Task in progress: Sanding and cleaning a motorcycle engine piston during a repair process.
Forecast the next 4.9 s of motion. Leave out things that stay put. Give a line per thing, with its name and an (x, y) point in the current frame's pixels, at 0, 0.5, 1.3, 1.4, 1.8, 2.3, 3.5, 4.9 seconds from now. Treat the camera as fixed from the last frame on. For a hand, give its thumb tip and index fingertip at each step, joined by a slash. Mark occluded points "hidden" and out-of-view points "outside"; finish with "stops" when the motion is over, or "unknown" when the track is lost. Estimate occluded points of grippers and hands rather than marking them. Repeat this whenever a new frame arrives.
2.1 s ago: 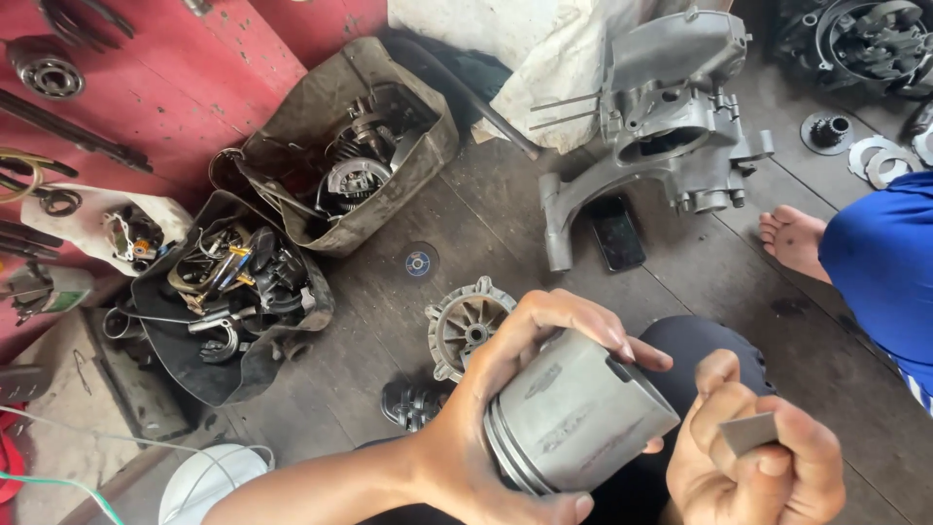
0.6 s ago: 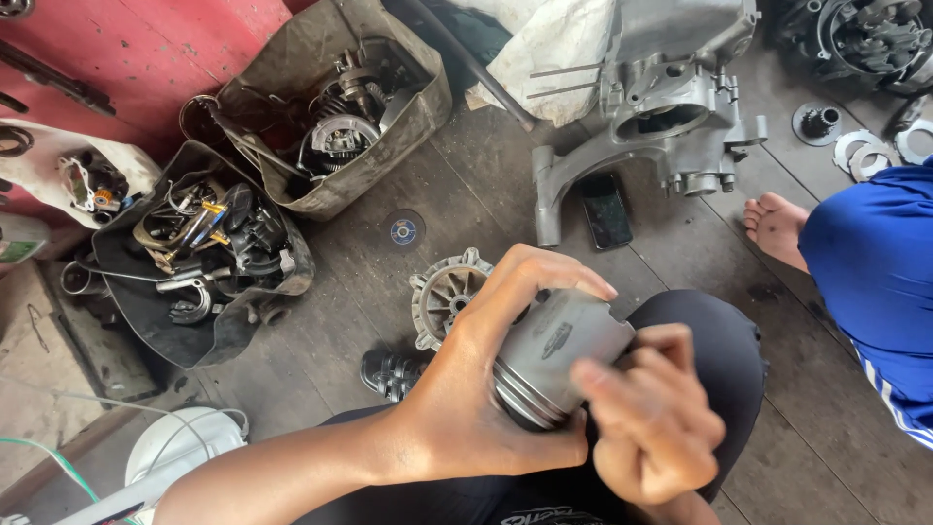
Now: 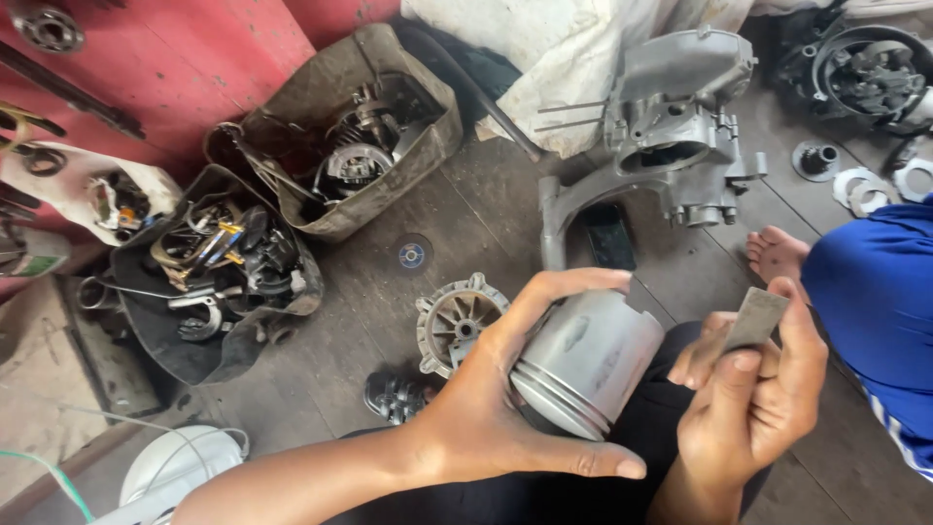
silver metal piston: (586, 363) (606, 375) (588, 353) (591, 347) (595, 353) (583, 359) (579, 358) (541, 374)
small grey sandpaper strip: (754, 321) (711, 377) (641, 320) (622, 339) (635, 359) (622, 354) (612, 355) (577, 349)
left hand: (623, 471)/(617, 283) (637, 485)/(633, 280) (607, 426)/(627, 286) (606, 416)/(631, 283) (610, 429)/(628, 285) (597, 428)/(626, 293) (595, 418)/(625, 298) (579, 437)/(576, 313)
right hand: (748, 352)/(788, 288) (712, 402)/(737, 366) (648, 350)/(659, 312) (637, 364)/(641, 327) (639, 386)/(635, 367) (638, 372)/(640, 341) (633, 369)/(636, 337) (610, 371)/(595, 352)

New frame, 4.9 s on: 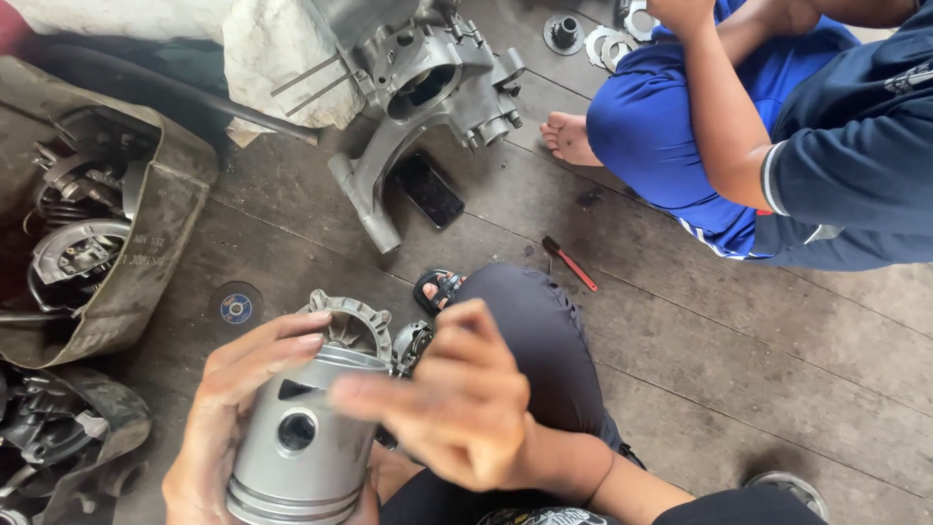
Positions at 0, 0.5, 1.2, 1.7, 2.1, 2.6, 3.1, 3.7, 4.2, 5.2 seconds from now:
silver metal piston: (306, 442) (319, 446) (366, 444) (360, 442) (359, 447) (357, 445) (358, 440) (349, 435) (341, 449) (339, 445)
small grey sandpaper strip: (324, 400) hidden hidden hidden hidden hidden (379, 389) (334, 449) (359, 425) (347, 436)
left hand: (386, 473)/(316, 355) (324, 448)/(327, 369) (361, 439)/(396, 363) (393, 450)/(391, 364) (386, 428)/(382, 366) (396, 446)/(389, 364) (372, 454)/(381, 361) (372, 449)/(375, 358) (353, 453)/(358, 370) (341, 428)/(360, 370)
right hand: (378, 396)/(339, 395) (334, 468)/(308, 476) (375, 477)/(347, 470) (395, 424)/(375, 421) (380, 451)/(365, 444) (373, 461)/(357, 459) (412, 415)/(390, 390) (380, 430)/(358, 420) (394, 425)/(367, 419) (395, 423)/(373, 415)

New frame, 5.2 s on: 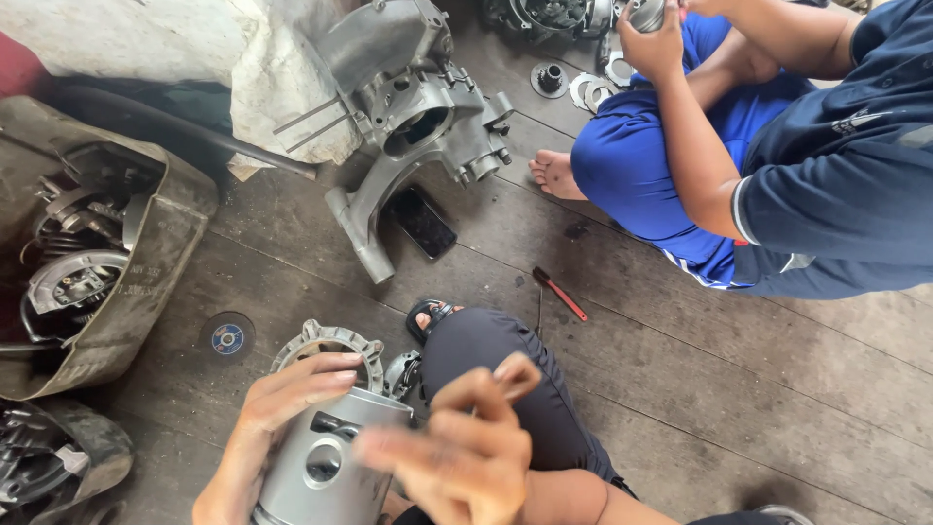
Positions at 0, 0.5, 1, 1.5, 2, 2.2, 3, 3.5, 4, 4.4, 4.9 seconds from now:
small grey sandpaper strip: (338, 454) (352, 438) (364, 424) (346, 430) (352, 441) (354, 446) (348, 474) (342, 460) (343, 424) (348, 438) (345, 441)
left hand: (331, 449)/(351, 391) (312, 451)/(347, 393) (329, 459)/(345, 391) (369, 491)/(336, 386) (319, 443)/(344, 389) (340, 484)/(338, 392) (365, 481)/(348, 390) (339, 436)/(353, 396) (323, 449)/(338, 386) (331, 437)/(352, 397) (328, 440)/(347, 396)
right hand: (385, 441)/(364, 432) (373, 463)/(346, 469) (392, 445)/(369, 427) (388, 436)/(366, 424) (356, 461)/(346, 451) (390, 443)/(364, 443) (390, 458)/(361, 459) (383, 449)/(358, 449) (383, 430)/(359, 419) (381, 444)/(359, 436) (382, 439)/(361, 429)

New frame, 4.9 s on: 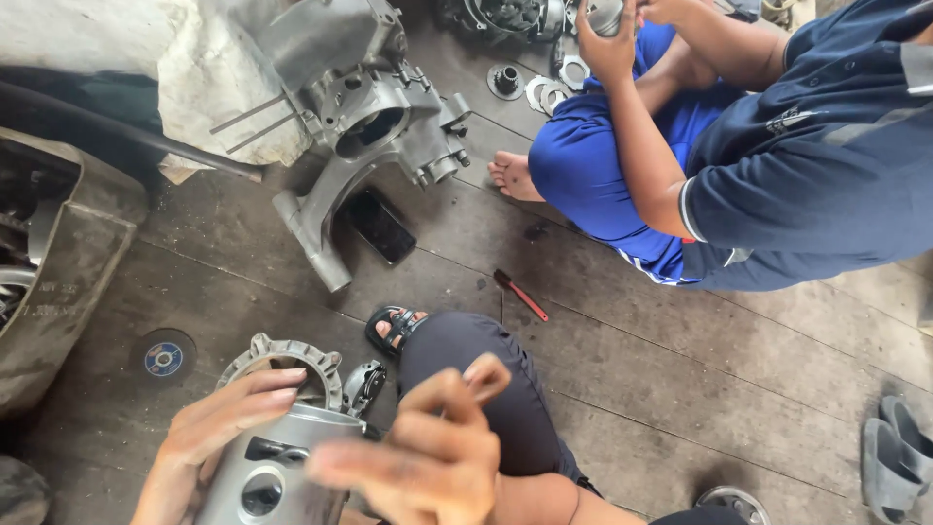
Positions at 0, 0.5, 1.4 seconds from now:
small grey sandpaper strip: (296, 472) (367, 454) (366, 406)
left hand: (283, 462)/(302, 413) outside/(281, 404) outside/(261, 397)
right hand: (339, 466)/(314, 458) (392, 447)/(367, 424) (384, 423)/(366, 388)

